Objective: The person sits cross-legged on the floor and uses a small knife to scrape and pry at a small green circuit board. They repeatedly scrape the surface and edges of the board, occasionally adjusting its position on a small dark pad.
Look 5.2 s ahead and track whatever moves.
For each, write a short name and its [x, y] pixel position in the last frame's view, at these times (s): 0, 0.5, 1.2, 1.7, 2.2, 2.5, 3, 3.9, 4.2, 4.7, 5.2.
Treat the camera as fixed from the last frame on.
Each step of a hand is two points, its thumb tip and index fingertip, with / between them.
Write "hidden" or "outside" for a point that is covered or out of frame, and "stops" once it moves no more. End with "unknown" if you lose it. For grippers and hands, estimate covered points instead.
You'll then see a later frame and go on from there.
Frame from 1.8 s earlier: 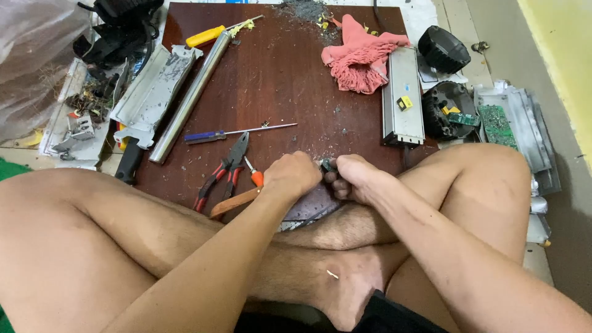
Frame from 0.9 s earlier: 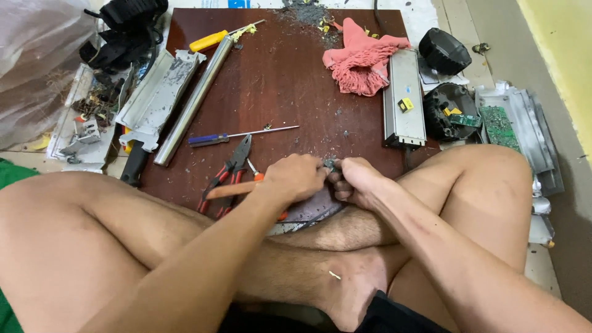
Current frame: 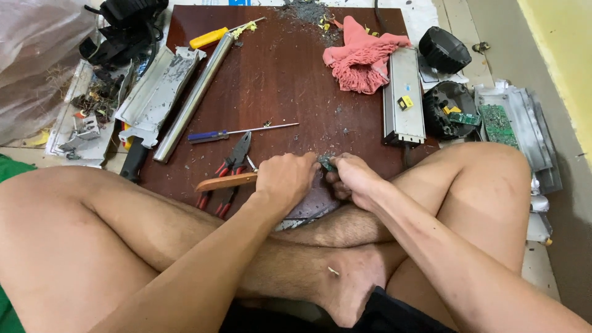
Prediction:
small knife with wooden handle: [240, 179] [234, 203] [232, 198] [234, 187] [236, 192] [241, 195] [238, 201] [291, 246] hidden hidden hidden
small green circuit board: [327, 164] [328, 165] [329, 166] [321, 172] [321, 175] [319, 174] [319, 174] [313, 169] stops
left hand: [311, 166]/[306, 168] [320, 172]/[321, 179] [318, 170]/[313, 173] [299, 174]/[289, 177] [302, 171]/[290, 177] [303, 170]/[290, 174] [296, 167]/[290, 173] [308, 173]/[310, 187] [310, 176]/[307, 184] [310, 179]/[305, 186] [314, 177]/[307, 185]
right hand: [330, 159]/[328, 163] [334, 158]/[329, 163] [332, 154]/[328, 160] [328, 172]/[330, 176] [328, 174]/[334, 177] [327, 173]/[336, 172] [325, 177]/[334, 177] [320, 186]/[327, 178] [326, 181]/[330, 174] stops

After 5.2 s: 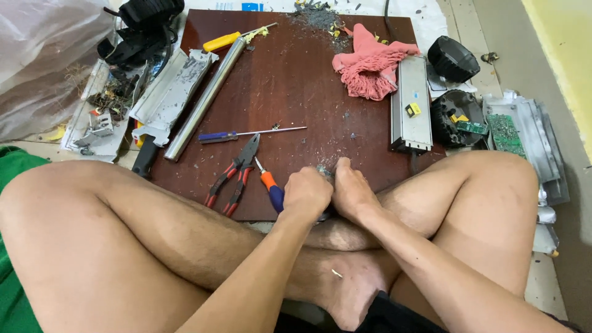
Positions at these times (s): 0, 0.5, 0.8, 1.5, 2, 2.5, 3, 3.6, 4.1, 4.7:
small knife with wooden handle: hidden hidden hidden hidden hidden hidden [247, 197] [241, 192] [231, 209] hidden
left hand: [322, 181]/[314, 188] [323, 183]/[314, 189] [320, 182]/[314, 189] [317, 186]/[306, 188] [315, 186]/[306, 188] [315, 185]/[307, 188] [303, 182]/[304, 182] [305, 182]/[302, 182] [319, 184]/[306, 185] [320, 185]/[321, 192]

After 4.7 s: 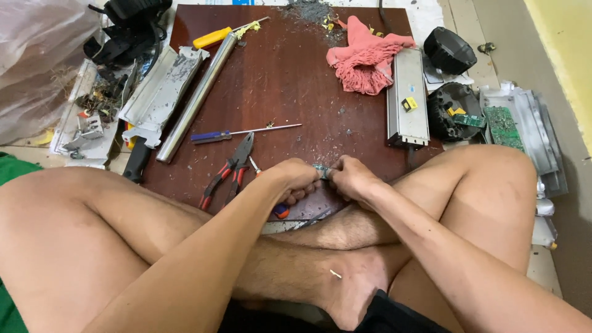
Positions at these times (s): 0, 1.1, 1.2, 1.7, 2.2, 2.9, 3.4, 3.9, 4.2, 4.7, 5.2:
small knife with wooden handle: hidden [235, 186] [246, 179] [259, 164] [270, 156] [223, 185] [220, 195] [237, 182] [233, 201] [235, 183] [235, 195]
small green circuit board: [323, 171] [329, 174] [331, 174] [334, 175] [329, 175] [321, 174] stops
left hand: [317, 179]/[318, 186] [311, 174]/[308, 177] [313, 172]/[308, 175] [317, 166]/[315, 167] [320, 167]/[320, 169] [300, 157]/[292, 159] [296, 169]/[288, 164] [294, 173]/[300, 156] [313, 178]/[295, 171] [299, 186]/[296, 188] [294, 190]/[291, 194]
right hand: [331, 173]/[332, 178] [329, 174]/[334, 184] [333, 176]/[336, 187] [334, 176]/[336, 178] [334, 180]/[337, 178] [334, 178]/[331, 181] [329, 178]/[333, 162] [332, 178]/[341, 163] [335, 188]/[339, 171] [326, 190]/[324, 162] [323, 190]/[330, 166]

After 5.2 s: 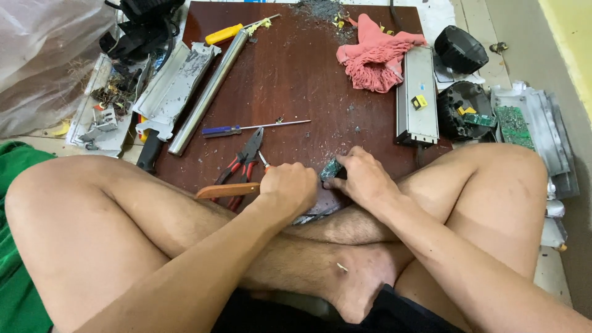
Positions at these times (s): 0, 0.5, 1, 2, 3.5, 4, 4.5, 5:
small knife with wooden handle: [243, 189] [245, 190] [248, 191] [248, 195] [244, 242] [255, 211] [252, 222] [247, 228]
screwdriver with orange and blue handle: [268, 167] [268, 167] [268, 167] [268, 167] [289, 170] stops
left hand: [302, 185]/[299, 188] [299, 184]/[299, 190] [303, 186]/[304, 188] [302, 188]/[302, 191] [307, 181]/[306, 187] [310, 185]/[308, 187] [310, 184]/[310, 192] [309, 183]/[307, 187]
right hand: [330, 185]/[337, 162] [334, 185]/[328, 166] [335, 181]/[329, 176] [334, 180]/[324, 175] [332, 182]/[328, 178] stops

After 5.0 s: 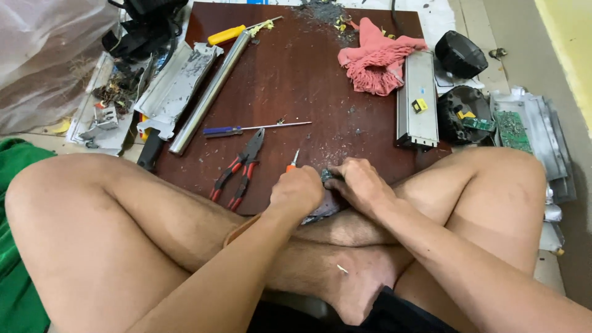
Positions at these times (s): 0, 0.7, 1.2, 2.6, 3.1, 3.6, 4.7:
small knife with wooden handle: [245, 228] [255, 207] [253, 208] hidden hidden [247, 233] [251, 189]

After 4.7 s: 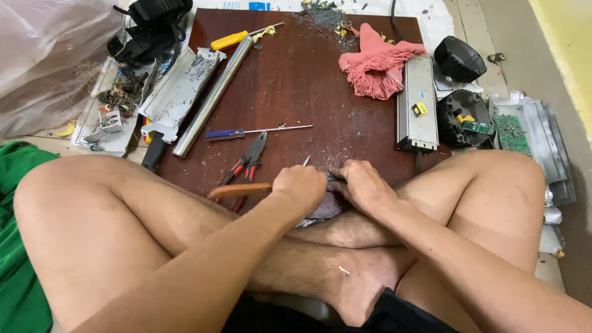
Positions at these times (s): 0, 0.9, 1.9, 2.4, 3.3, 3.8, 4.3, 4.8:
small knife with wooden handle: [253, 189] [258, 204] [255, 154] [252, 162] [253, 163] [252, 169] [248, 175] [245, 177]
small green circuit board: [331, 178] [338, 173] [333, 173] [334, 173] [334, 173] [334, 172] [331, 171] [324, 160]
left hand: [309, 184]/[310, 189] [311, 182]/[311, 177] [313, 178]/[316, 180] [312, 179]/[312, 182] [313, 182]/[315, 185] [311, 182]/[313, 184] [307, 179]/[307, 181] [309, 173]/[305, 175]
right hand: [333, 182]/[329, 175] [341, 179]/[343, 159] [340, 187]/[339, 169] [336, 188]/[339, 168] [337, 186]/[340, 169] [337, 185]/[340, 168] [334, 186]/[344, 168] [330, 176]/[340, 161]

